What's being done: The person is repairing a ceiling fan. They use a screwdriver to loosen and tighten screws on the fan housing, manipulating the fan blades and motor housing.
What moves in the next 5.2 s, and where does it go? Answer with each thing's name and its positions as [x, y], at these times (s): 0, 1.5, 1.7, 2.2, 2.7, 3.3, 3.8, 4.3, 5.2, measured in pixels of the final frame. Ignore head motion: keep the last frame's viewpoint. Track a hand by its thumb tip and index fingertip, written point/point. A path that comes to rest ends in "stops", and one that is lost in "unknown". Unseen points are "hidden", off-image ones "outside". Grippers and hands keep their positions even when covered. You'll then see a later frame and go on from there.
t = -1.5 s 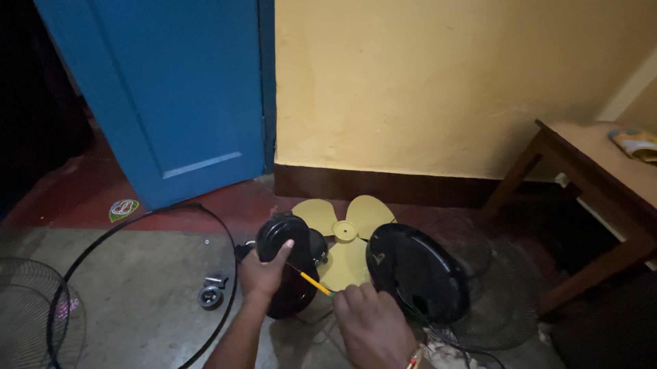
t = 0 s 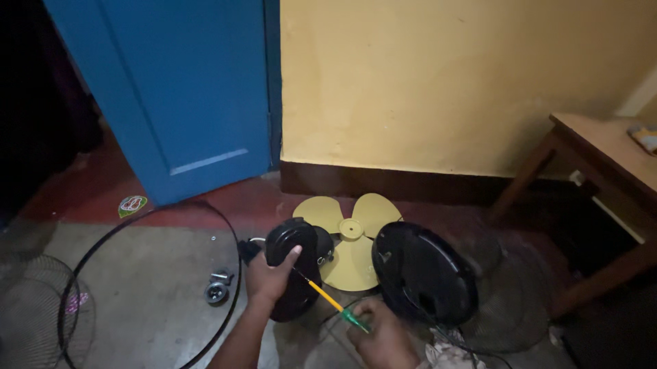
yellow screwdriver with green handle: [331, 300] [333, 311] [331, 316] [332, 306] [332, 312] [327, 312] [327, 312] [333, 307] [320, 313]
left hand: [298, 250]/[284, 250] [300, 276]/[281, 256] [299, 275]/[280, 259] [293, 276]/[279, 263] [293, 277]/[278, 262] [292, 278]/[277, 261] [294, 276]/[279, 263] [289, 262]/[283, 262] [285, 265]/[282, 264]
right hand: [356, 324]/[359, 318] [350, 339]/[354, 323] [342, 339]/[346, 329] [348, 333]/[352, 320] [346, 336]/[354, 324] [345, 339]/[344, 333] [342, 333]/[341, 345] [352, 331]/[358, 323] [335, 342]/[340, 338]

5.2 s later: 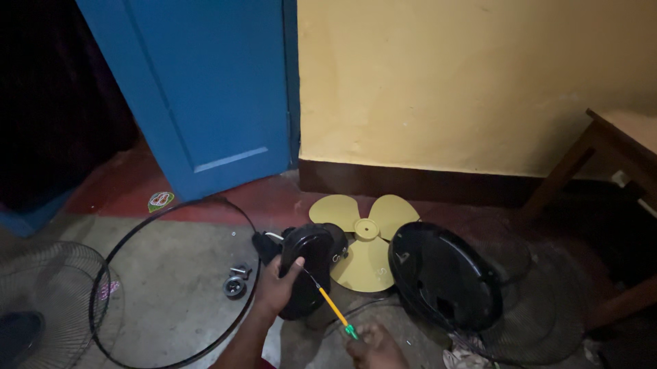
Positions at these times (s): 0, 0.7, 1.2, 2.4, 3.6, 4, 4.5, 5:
yellow screwdriver with green handle: [336, 310] [341, 239] [315, 230] [324, 240] [325, 239] [335, 231] [320, 228] [313, 226]
black plastic fan housing: [308, 271] [291, 279] [291, 270] [301, 270] [300, 269] [308, 262] [290, 262] [280, 264]
left hand: [302, 260]/[299, 260] [275, 287]/[276, 266] [301, 298]/[286, 259] [279, 250]/[307, 253] [280, 252]/[293, 237] [303, 264]/[301, 238] [263, 226]/[272, 227] [241, 221]/[264, 225]
right hand: [350, 339]/[355, 336] [316, 275]/[328, 258] [264, 282]/[319, 237] [277, 293]/[329, 244] [277, 289]/[327, 243] [291, 279]/[338, 233] [315, 253]/[314, 249] [305, 248]/[305, 252]

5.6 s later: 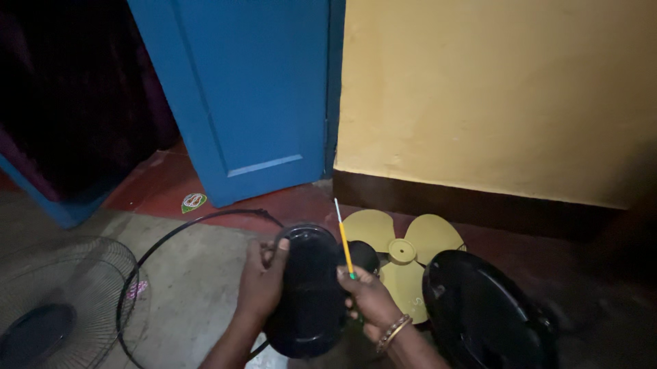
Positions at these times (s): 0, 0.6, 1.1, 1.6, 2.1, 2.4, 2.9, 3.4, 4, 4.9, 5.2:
yellow screwdriver with green handle: [347, 252] [394, 308] [400, 296] [401, 297] [403, 298] [406, 299] [403, 294] [418, 294] [406, 298] [392, 287] [391, 280]
black plastic fan housing: [306, 290] [329, 286] [333, 291] [337, 297] [340, 298] [339, 302] [342, 297] [344, 301] [342, 300] [331, 293] [326, 290]
left hand: [285, 243]/[280, 249] [308, 238]/[304, 243] [319, 246]/[311, 254] [327, 255]/[313, 255] [333, 258]/[316, 255] [337, 262]/[319, 259] [339, 254]/[318, 250] [348, 265]/[326, 257] [343, 263]/[321, 256] [317, 253]/[304, 252] [309, 248]/[300, 250]
right hand: [340, 271]/[337, 276] [411, 329]/[412, 315] [420, 323]/[420, 304] [422, 319]/[421, 306] [420, 321]/[420, 305] [419, 317]/[422, 306] [415, 320]/[426, 310] [428, 316]/[446, 305] [421, 313]/[434, 326] [398, 309]/[414, 290] [419, 295]/[431, 282]

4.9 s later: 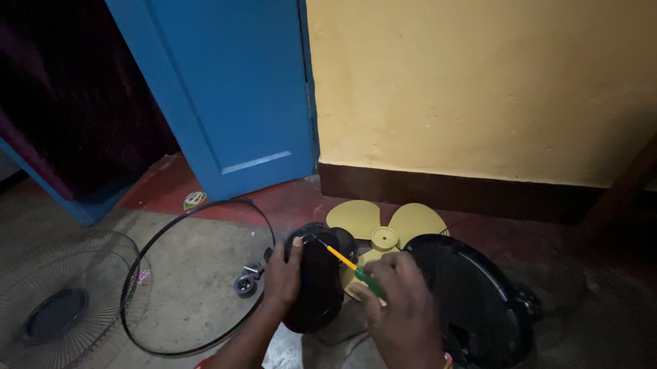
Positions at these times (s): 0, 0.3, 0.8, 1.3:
yellow screwdriver with green handle: [350, 264] [350, 259] [350, 253] [370, 269]
right hand: [355, 285]/[371, 267] [375, 272]/[389, 260] [378, 276]/[382, 259] [400, 293]/[395, 281]

